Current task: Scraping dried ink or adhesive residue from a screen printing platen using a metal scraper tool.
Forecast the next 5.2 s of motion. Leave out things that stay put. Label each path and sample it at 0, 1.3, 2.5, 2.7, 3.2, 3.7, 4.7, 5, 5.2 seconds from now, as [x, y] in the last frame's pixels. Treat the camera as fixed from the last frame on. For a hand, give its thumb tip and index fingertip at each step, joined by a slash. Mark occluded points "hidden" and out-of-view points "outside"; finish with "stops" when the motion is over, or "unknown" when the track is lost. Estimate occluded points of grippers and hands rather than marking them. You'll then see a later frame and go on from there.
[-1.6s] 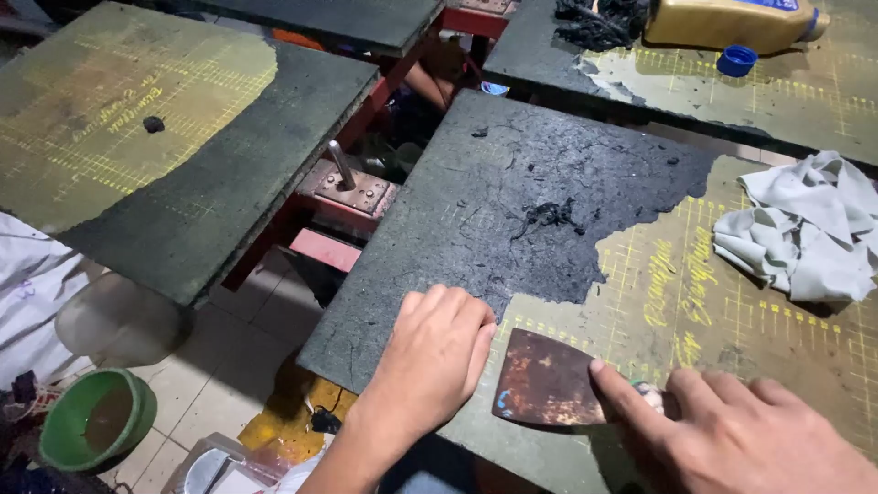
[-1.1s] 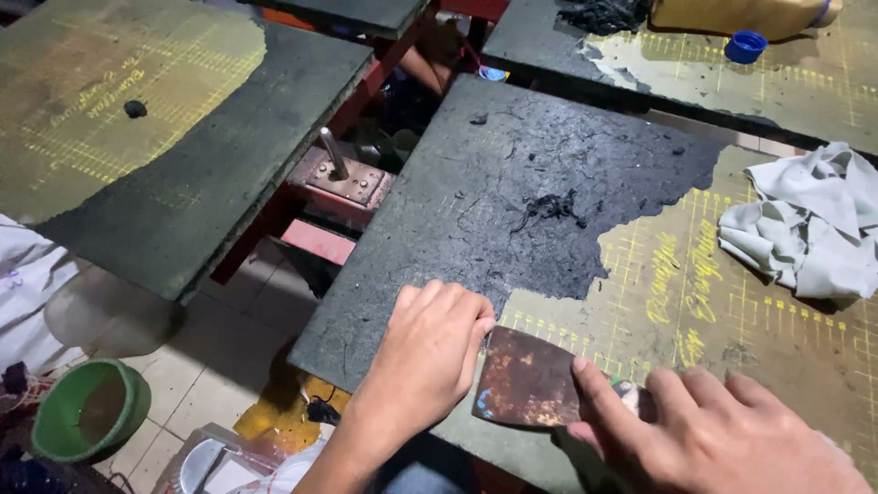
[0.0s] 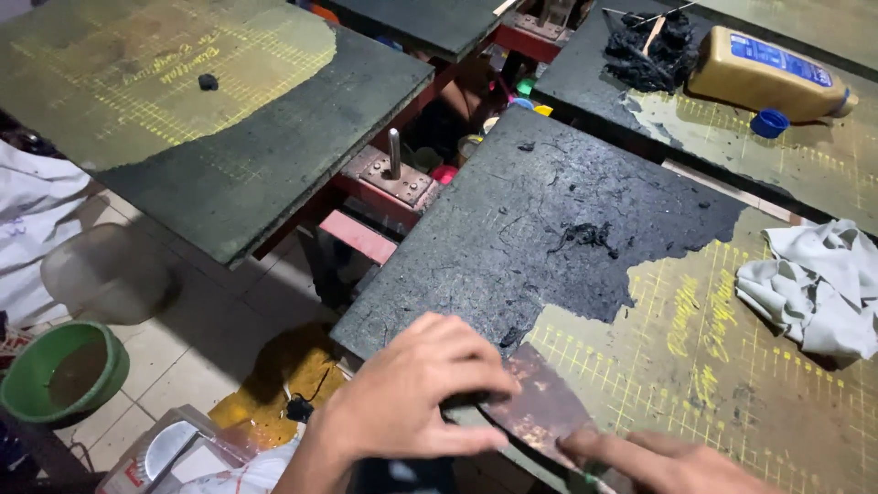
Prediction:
rusty metal scraper with wrapped handle: [551, 423] [552, 401] [547, 417] [545, 402] [540, 400] [539, 398] [552, 386] [550, 395] [545, 401]
left hand: [505, 446]/[512, 398] [484, 358]/[491, 343] [477, 353]/[492, 342] [478, 354]/[492, 346] [471, 354]/[492, 347] [471, 355]/[493, 349] [470, 358]/[493, 353] [469, 356]/[492, 349] [476, 354]/[495, 348]
right hand: outside/[562, 434] [545, 465]/[542, 450] outside/[540, 467] [529, 483]/[535, 462] [536, 472]/[540, 456] [547, 475]/[543, 452] [559, 454]/[553, 439] [546, 477]/[544, 454] [534, 475]/[535, 451]

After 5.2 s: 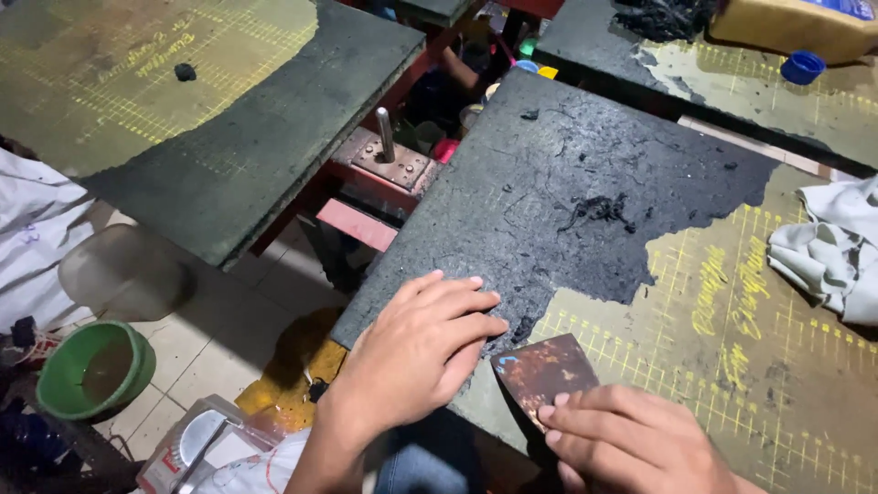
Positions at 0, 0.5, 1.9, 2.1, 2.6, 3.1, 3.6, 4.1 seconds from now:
rusty metal scraper with wrapped handle: [558, 387] [552, 377] [559, 405] [564, 394] [557, 389] [549, 391] [546, 378] [559, 395]
left hand: [482, 341]/[502, 332] [481, 339]/[499, 332] [493, 357]/[534, 346] [502, 346]/[510, 322] [483, 346]/[513, 329] [481, 341]/[511, 325] [478, 341]/[512, 327] [502, 355]/[534, 329]
right hand: [550, 467]/[550, 441] [555, 452]/[558, 438] [581, 484]/[559, 452] [582, 478]/[551, 449] [590, 468]/[582, 439] [585, 480]/[541, 449] [564, 461]/[546, 437] [595, 489]/[572, 452]

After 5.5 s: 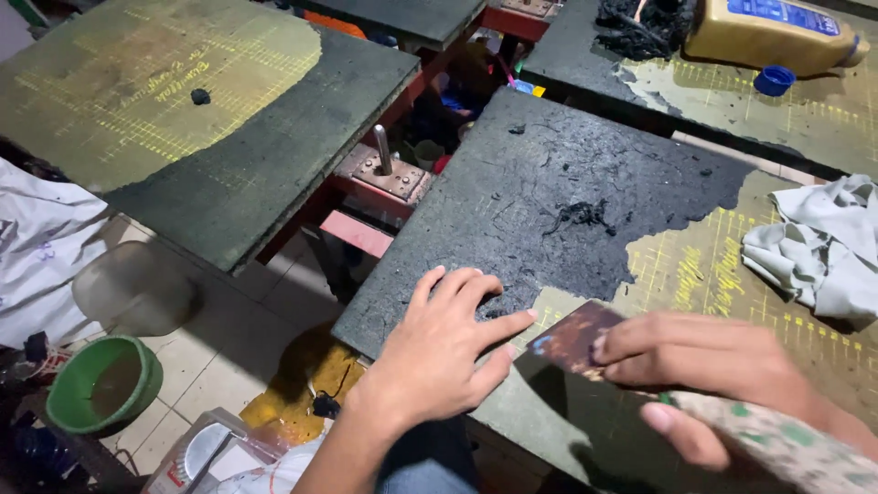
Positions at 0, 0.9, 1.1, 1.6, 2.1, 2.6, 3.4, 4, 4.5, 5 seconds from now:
rusty metal scraper with wrapped handle: [590, 346] [580, 393] [598, 376] [590, 356] [580, 356] [577, 372] [597, 342] [604, 349] [590, 339] [625, 309]
left hand: [510, 349]/[527, 322] [520, 352]/[528, 320] [518, 346]/[529, 317] [525, 349]/[527, 317] [527, 350]/[524, 318] [503, 344]/[526, 306] [522, 336]/[541, 300] [523, 333]/[540, 300] [528, 345]/[540, 303] [517, 330]/[525, 273]
right hand: [646, 405]/[618, 389] [611, 479]/[598, 395] [672, 490]/[619, 373] [661, 438]/[607, 348] [636, 429]/[601, 352] [636, 441]/[604, 366] [646, 398]/[622, 318] [659, 410]/[632, 333] [672, 389]/[619, 329] [670, 360]/[653, 298]

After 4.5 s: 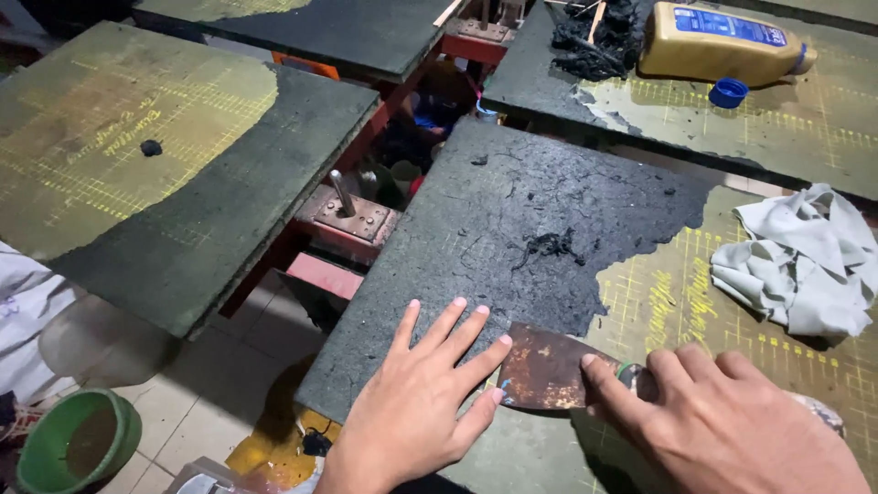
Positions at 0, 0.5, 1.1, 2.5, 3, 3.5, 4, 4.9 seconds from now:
rusty metal scraper with wrapped handle: [567, 372] [597, 340] [554, 413] [559, 396] [562, 388] [565, 384] [556, 379] [556, 375]
left hand: [499, 392]/[511, 343] [485, 379]/[491, 316] [477, 374]/[478, 365] [467, 373]/[493, 360] [463, 377]/[493, 340] [479, 377]/[488, 359] [480, 381]/[502, 357] [495, 367]/[500, 324]
right hand: [652, 420]/[594, 360] [645, 394]/[625, 326] [617, 461]/[564, 394] [603, 451]/[571, 379] [601, 436]/[584, 379] [580, 435]/[571, 366] [573, 423]/[568, 371] [574, 421]/[564, 349]

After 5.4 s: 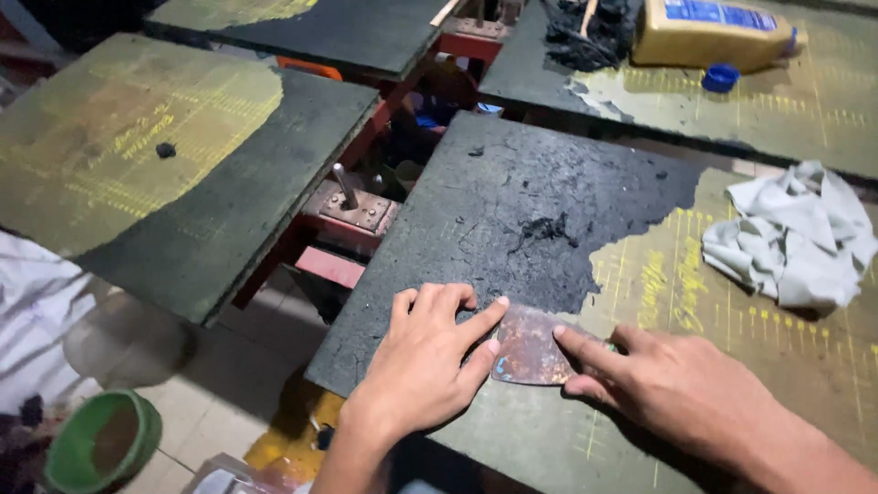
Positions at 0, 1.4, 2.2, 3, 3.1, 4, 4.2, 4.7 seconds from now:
rusty metal scraper with wrapped handle: [549, 350] [539, 387] [541, 384] [568, 387] [565, 386] [561, 382] [576, 378] [573, 363]
left hand: [495, 344]/[500, 309] [485, 344]/[468, 349] [476, 343]/[468, 314] [466, 349]/[470, 332] [490, 363]/[480, 326] [481, 350]/[482, 342] [482, 346]/[495, 301] [486, 354]/[487, 346]
right hand: [571, 392]/[559, 334] [570, 418]/[529, 372] [573, 430]/[520, 370] [656, 457]/[659, 403] [652, 465]/[645, 386] [644, 446]/[622, 361] [674, 439]/[642, 360] [639, 409]/[613, 344]

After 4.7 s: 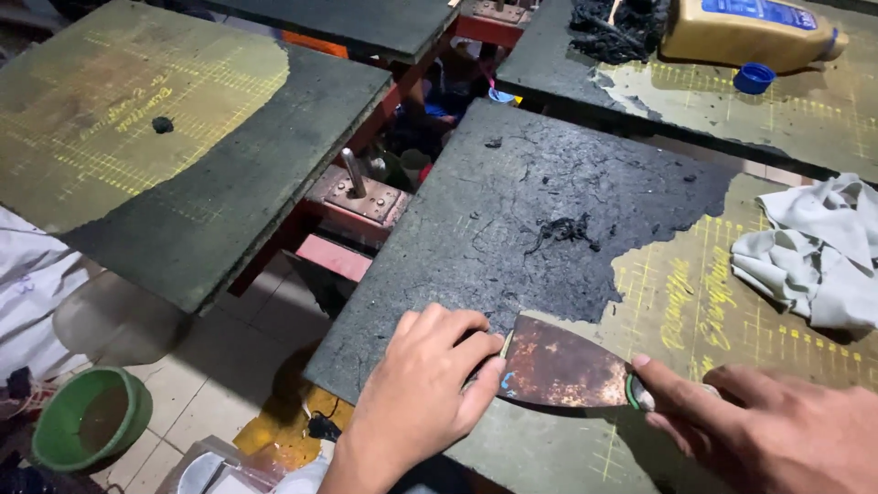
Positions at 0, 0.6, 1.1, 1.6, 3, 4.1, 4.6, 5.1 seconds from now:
rusty metal scraper with wrapped handle: [587, 373] [612, 366] [584, 369] [584, 364] [599, 364] [610, 362] [582, 362] [616, 340]
left hand: [500, 362]/[499, 352] [501, 364]/[501, 327] [503, 372]/[502, 338] [516, 374]/[510, 314] [524, 384]/[506, 300] [539, 406]/[498, 281] [535, 396]/[508, 306] [540, 409]/[497, 277]
right hand: [656, 425]/[632, 356] [693, 417]/[660, 347] [663, 427]/[635, 355] [664, 413]/[633, 343] [673, 410]/[654, 351] [686, 406]/[670, 342] [645, 398]/[642, 347] [698, 389]/[692, 326]

